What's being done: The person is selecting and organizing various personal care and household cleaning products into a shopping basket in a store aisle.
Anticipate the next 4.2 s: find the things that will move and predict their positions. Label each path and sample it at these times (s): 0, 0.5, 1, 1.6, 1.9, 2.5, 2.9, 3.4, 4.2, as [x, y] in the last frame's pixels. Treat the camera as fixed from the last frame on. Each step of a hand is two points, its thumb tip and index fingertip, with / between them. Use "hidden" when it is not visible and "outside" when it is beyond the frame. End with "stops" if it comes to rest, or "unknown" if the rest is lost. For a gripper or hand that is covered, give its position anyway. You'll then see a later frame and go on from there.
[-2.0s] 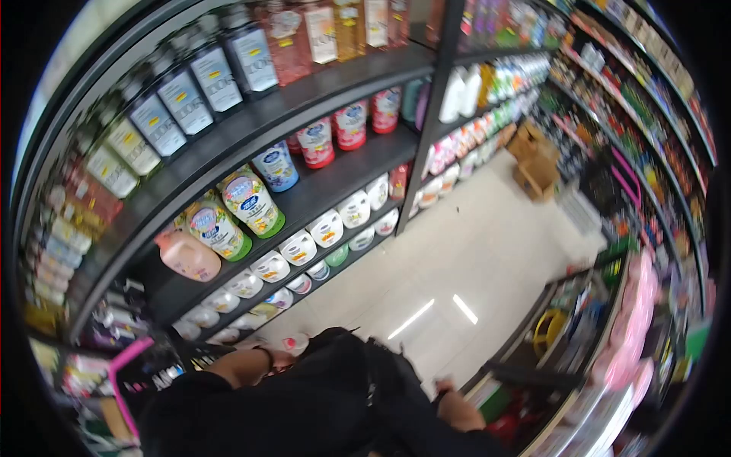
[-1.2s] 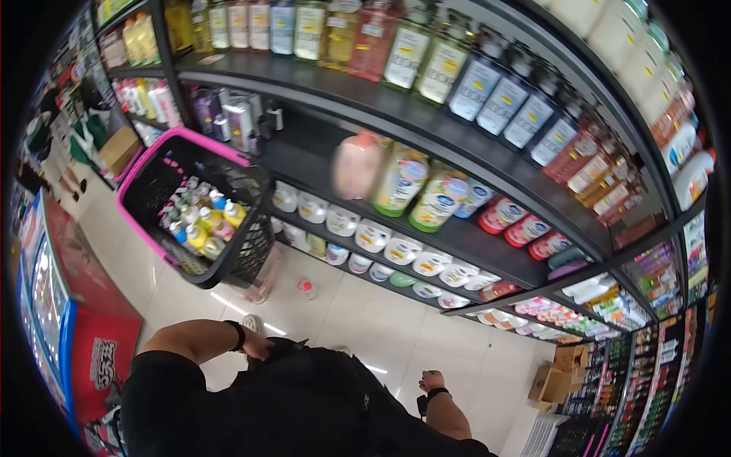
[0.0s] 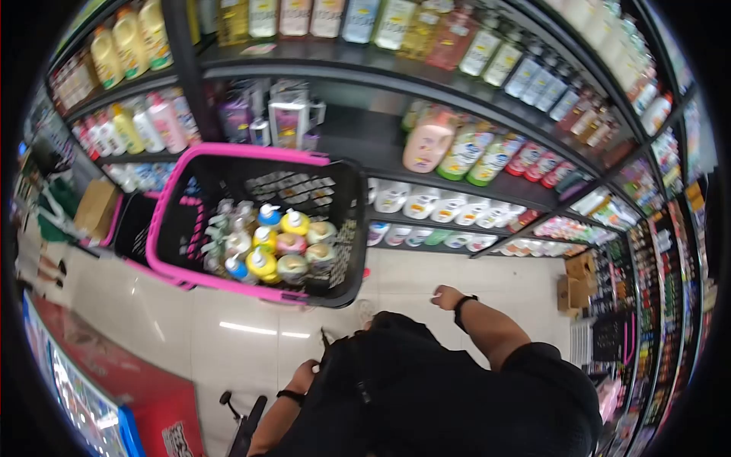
green pump bottle with gold cap: [493, 160] [493, 160] [495, 157] [497, 161] [502, 186] [349, 221] [285, 231] [278, 257] [311, 276]
left hand: [323, 371]/[320, 364] [267, 327]/[267, 324] [348, 266]/[346, 260] [401, 245]/[396, 236] [397, 248]/[392, 234] [350, 262]/[321, 214] [293, 270]/[276, 223] [245, 268]/[228, 238] [248, 270]/[239, 251]
right hand: [430, 302]/[434, 296] [471, 225]/[478, 220] [505, 148]/[509, 136] [506, 161]/[509, 148] [512, 190]/[514, 166] [393, 249]/[365, 151] [296, 226]/[285, 202] [296, 256]/[297, 241] [317, 289]/[318, 283]

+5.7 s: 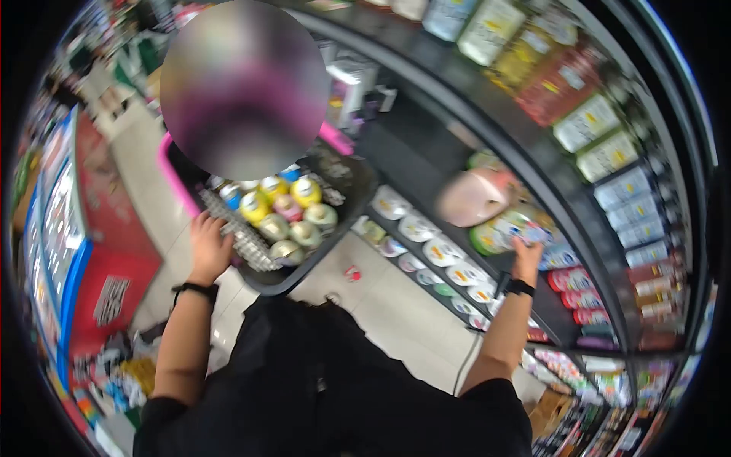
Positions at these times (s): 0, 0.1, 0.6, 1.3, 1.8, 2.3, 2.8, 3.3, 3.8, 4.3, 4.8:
green pump bottle with gold cap: [508, 232] [510, 231] [495, 282] [270, 238] [209, 181] [207, 188] [226, 205] [233, 213] [239, 217] [254, 234] [265, 242]
left hand: [230, 235]/[224, 223] [231, 234]/[225, 221] [234, 235]/[221, 212] [221, 256]/[235, 196] [198, 206]/[204, 166] [185, 162]/[183, 139] [186, 162]/[185, 150] [189, 167]/[189, 156] stops
right hand: [512, 240]/[527, 225] [515, 238]/[533, 224] [504, 288]/[525, 276] [236, 277]/[293, 210] [176, 172]/[179, 151] [197, 181]/[205, 173] [214, 198]/[225, 191] [218, 217]/[227, 211] [215, 217]/[221, 204] [245, 249]/[255, 231] [264, 266]/[275, 249]

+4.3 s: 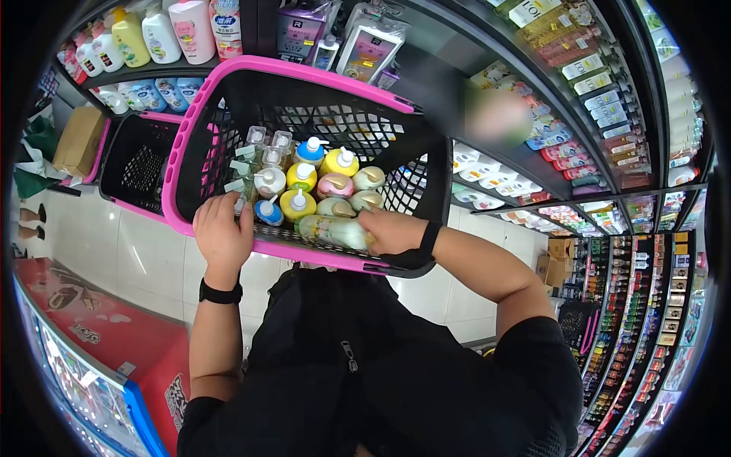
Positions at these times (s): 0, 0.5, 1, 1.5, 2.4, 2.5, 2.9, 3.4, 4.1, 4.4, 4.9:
large pale pink pump bottle: [498, 115] [498, 115] [498, 115] [501, 116] [518, 148] [520, 150] [485, 170] [290, 131] [259, 113] [258, 109] [258, 102]
left hand: [245, 206]/[237, 196] [246, 205]/[237, 196] [245, 206]/[239, 198] [239, 214]/[230, 206] [381, 245]/[375, 234] [393, 243]/[388, 229] [338, 246]/[334, 232] [213, 222]/[206, 213] [218, 223]/[211, 213] stops
right hand: [371, 250]/[365, 228] [387, 252]/[374, 232] [409, 192]/[406, 173] [519, 118]/[532, 113] [533, 156]/[534, 130] [541, 161]/[542, 133] [501, 178]/[503, 159] [293, 142]/[294, 119] [265, 116]/[271, 100] [267, 118]/[277, 96] [407, 42]/[424, 37]

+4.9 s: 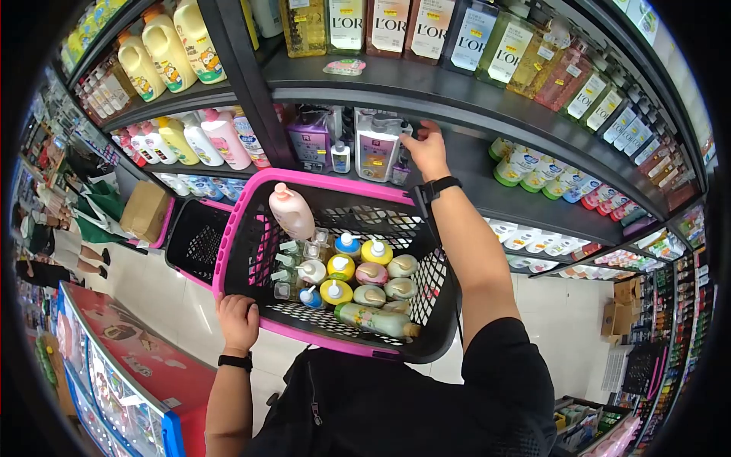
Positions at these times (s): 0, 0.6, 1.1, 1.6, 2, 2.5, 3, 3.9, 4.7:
white square bottle with grey pump: [377, 146] [380, 149] [304, 209] [273, 233] [277, 229] stops
purple square pump bottle: [310, 141] [310, 141] [310, 141] [310, 141] [310, 141] [310, 141] [312, 140] [325, 142] [274, 250]
left hand: [254, 306]/[252, 303] [228, 329]/[226, 324] [232, 283]/[228, 274] [229, 290]/[227, 281] [229, 290]/[228, 281] [230, 291]/[230, 282] [252, 313]/[251, 304] [258, 322]/[248, 307] [251, 271]/[249, 240]
right hand: [403, 136]/[421, 124] [385, 157]/[394, 131] [316, 220]/[320, 179] [281, 241]/[285, 217] [284, 237]/[292, 214] [297, 238]/[300, 214] [319, 153]/[335, 125] [328, 155]/[337, 126] [270, 272]/[271, 240]

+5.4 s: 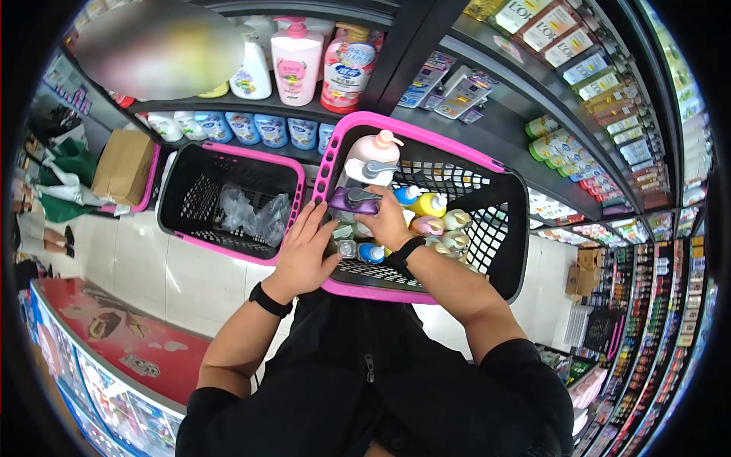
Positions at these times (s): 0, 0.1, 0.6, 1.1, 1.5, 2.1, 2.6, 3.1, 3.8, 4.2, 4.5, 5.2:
purple square pump bottle: [354, 202] [353, 202] [353, 203] [355, 204] [355, 204] [372, 218] [372, 208] [372, 208] [452, 245] [496, 248] [504, 235] [517, 139]
left hand: [336, 257]/[335, 222] [336, 255]/[336, 224] [335, 254]/[339, 230] [335, 253]/[339, 228] [329, 248]/[333, 224] [370, 237]/[366, 209] [356, 208]/[364, 191] [360, 205]/[362, 190] [489, 258]/[495, 241] [516, 266]/[526, 231] [511, 266]/[501, 217] [425, 251]/[408, 215]
right hand: [358, 217]/[368, 189] [357, 218]/[370, 189] [385, 224]/[398, 193] [515, 278]/[527, 269] [497, 291]/[498, 287] [494, 295]/[496, 290] [495, 290]/[495, 287] [492, 288]/[492, 285] [472, 273]/[469, 225] [507, 273]/[501, 237] [529, 263]/[527, 226] [523, 162]/[535, 129]

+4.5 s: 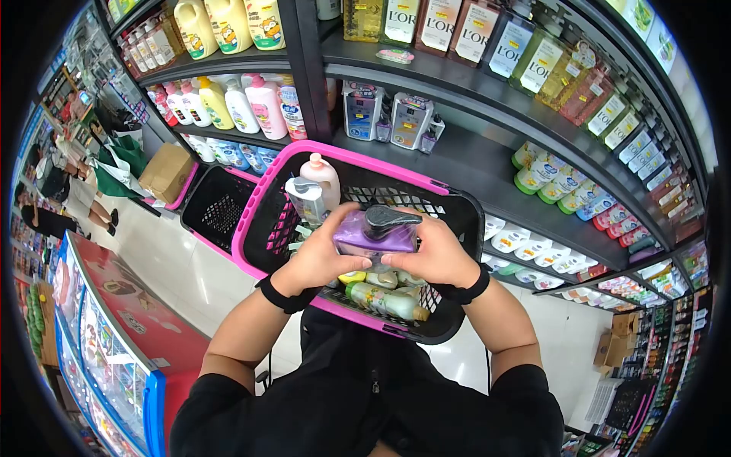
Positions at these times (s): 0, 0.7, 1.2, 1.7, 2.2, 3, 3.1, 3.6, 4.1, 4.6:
white square bottle with grey pump: [305, 198] [305, 198] [305, 198] [305, 198] [305, 198] [302, 197] [301, 198] [304, 203] [282, 206] [299, 216]
purple square pump bottle: [376, 234] [373, 129] [360, 123] [353, 121] stops
left hand: [371, 265]/[359, 209] [302, 243]/[284, 206] [289, 262]/[282, 242] [288, 261]/[285, 252] [287, 261]/[285, 254] [286, 264]/[284, 261] [287, 263]/[283, 261] [264, 276]/[270, 265] [255, 225]/[248, 191] [275, 242]/[283, 200]
right hand: [386, 261]/[387, 217] [377, 149]/[382, 112] [359, 128]/[371, 116] [355, 124]/[371, 105] [354, 123]/[373, 107] [310, 189]/[311, 168] [301, 192]/[302, 170] [297, 208]/[302, 191] [276, 213]/[284, 191] [295, 235]/[312, 164]

